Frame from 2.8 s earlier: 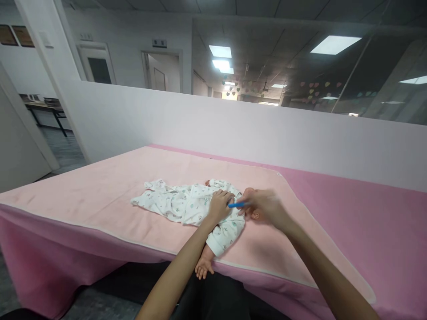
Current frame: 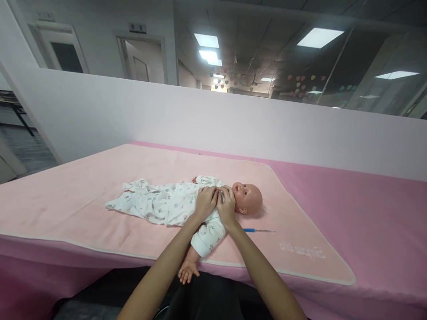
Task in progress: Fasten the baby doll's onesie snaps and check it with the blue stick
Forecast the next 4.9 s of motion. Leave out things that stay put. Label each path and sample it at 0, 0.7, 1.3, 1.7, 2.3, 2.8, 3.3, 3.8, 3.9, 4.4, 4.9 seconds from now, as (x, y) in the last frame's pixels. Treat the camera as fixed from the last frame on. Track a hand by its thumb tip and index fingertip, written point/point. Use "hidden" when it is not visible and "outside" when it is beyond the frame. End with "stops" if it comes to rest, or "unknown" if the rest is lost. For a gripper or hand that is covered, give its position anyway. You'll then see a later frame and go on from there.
left hand: (217, 191)/(220, 194) (217, 191)/(220, 193) (217, 191)/(222, 190) (217, 191)/(223, 189) (217, 191)/(222, 191) (217, 192)/(221, 191) (204, 197)/(207, 196) (203, 195)/(205, 196) stops
right hand: (222, 194)/(216, 189) (223, 196)/(216, 189) (222, 194)/(216, 189) (222, 196)/(217, 193) (222, 194)/(217, 195) (223, 193)/(218, 193) (216, 196)/(210, 191) (208, 197)/(203, 194) (208, 197)/(203, 194) stops

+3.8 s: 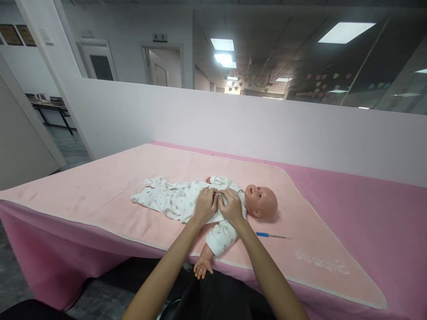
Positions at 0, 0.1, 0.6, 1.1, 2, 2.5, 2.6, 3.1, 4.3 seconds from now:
left hand: (217, 195)/(219, 196) (217, 194)/(219, 196) (216, 193)/(219, 194) (216, 193)/(219, 196) (206, 198)/(208, 198) (204, 196)/(207, 196) (207, 198)/(208, 195) (207, 198)/(207, 198) (211, 183)/(214, 180)
right hand: (222, 198)/(218, 194) (222, 197)/(217, 194) (220, 195)/(216, 192) (221, 194)/(217, 193) (223, 195)/(218, 194) (220, 196)/(217, 194) (219, 196)/(217, 197) (220, 195)/(218, 199) (283, 240)/(279, 237)

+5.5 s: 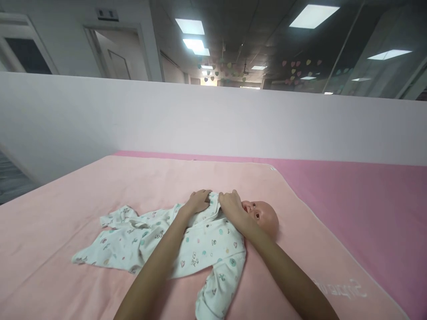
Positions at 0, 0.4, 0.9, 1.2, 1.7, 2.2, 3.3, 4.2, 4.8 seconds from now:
left hand: (207, 202)/(212, 190) (207, 204)/(209, 200) (219, 205)/(217, 196) (220, 209)/(216, 200) (220, 209)/(215, 199) (220, 208)/(215, 198) (217, 203)/(214, 197) (217, 200)/(218, 205) (222, 205)/(223, 199)
right hand: (225, 202)/(222, 201) (238, 214)/(236, 216) (266, 202)/(259, 204) (266, 203)/(260, 204) (270, 203)/(263, 205) (272, 200)/(266, 200) (269, 201)/(261, 206) (266, 205)/(261, 206) (268, 208)/(262, 213)

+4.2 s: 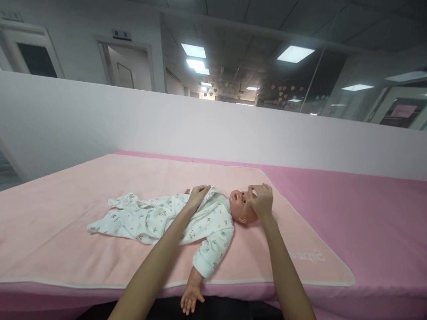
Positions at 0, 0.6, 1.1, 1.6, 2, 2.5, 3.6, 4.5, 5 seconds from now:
blue-capped clear stick: hidden (236, 184) (243, 190) (255, 237) (257, 241) stops
left hand: (212, 186)/(212, 192) (216, 190)/(217, 187) (222, 202)/(222, 201) (220, 194)/(220, 197) (222, 203)/(224, 202) (216, 196)/(217, 198) (218, 201)/(221, 199) (217, 202)/(221, 197) (217, 202)/(221, 195)
right hand: (250, 189)/(247, 192) (249, 183)/(246, 189) (267, 192)/(262, 196) (271, 235)/(267, 235) (258, 224)/(256, 220) (223, 206)/(218, 195) (221, 201)/(217, 200) stops

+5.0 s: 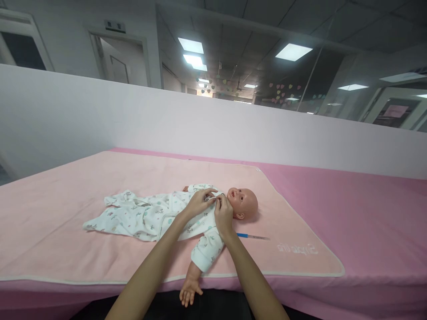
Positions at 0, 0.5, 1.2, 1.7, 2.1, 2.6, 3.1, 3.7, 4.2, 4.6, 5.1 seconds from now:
left hand: (215, 199)/(219, 192) (214, 199)/(218, 195) (205, 200)/(205, 204) (182, 212)/(185, 211) (181, 209)/(182, 211) (199, 205)/(201, 202) (202, 208)/(202, 204) (201, 208)/(201, 206) (201, 207)/(202, 207) (200, 209)/(202, 207) (202, 207)/(204, 204)
right hand: (220, 199)/(215, 198) (219, 199)/(214, 198) (219, 203)/(212, 198) (214, 206)/(209, 203) (213, 206)/(211, 208) (211, 205)/(207, 205) (206, 201)/(204, 203) (206, 204)/(202, 204) (206, 204)/(203, 205) (207, 202)/(203, 204) (212, 202)/(205, 201)

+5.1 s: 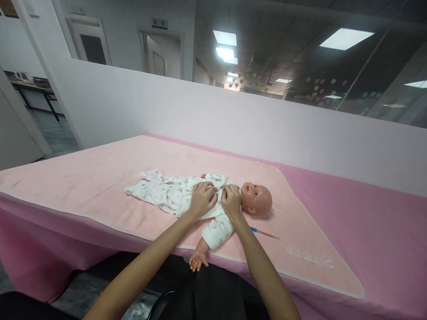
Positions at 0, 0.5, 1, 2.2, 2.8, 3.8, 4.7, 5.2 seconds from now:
blue-capped clear stick: (262, 232) (262, 232) (262, 232) (262, 232) (262, 232) (260, 229) (256, 230) (297, 179)
left hand: (216, 193)/(218, 191) (202, 193)/(205, 191) (202, 195)/(205, 193) (201, 195)/(202, 194) (201, 194)/(201, 191) (195, 192)/(195, 194) (209, 182)/(212, 181) (233, 193)/(234, 194)
right hand: (226, 191)/(220, 188) (216, 190)/(211, 189) (206, 192)/(206, 194) (206, 191)/(207, 193) (210, 190)/(208, 191) (275, 231)/(272, 232) (254, 218)/(251, 229) (278, 178)/(277, 170)

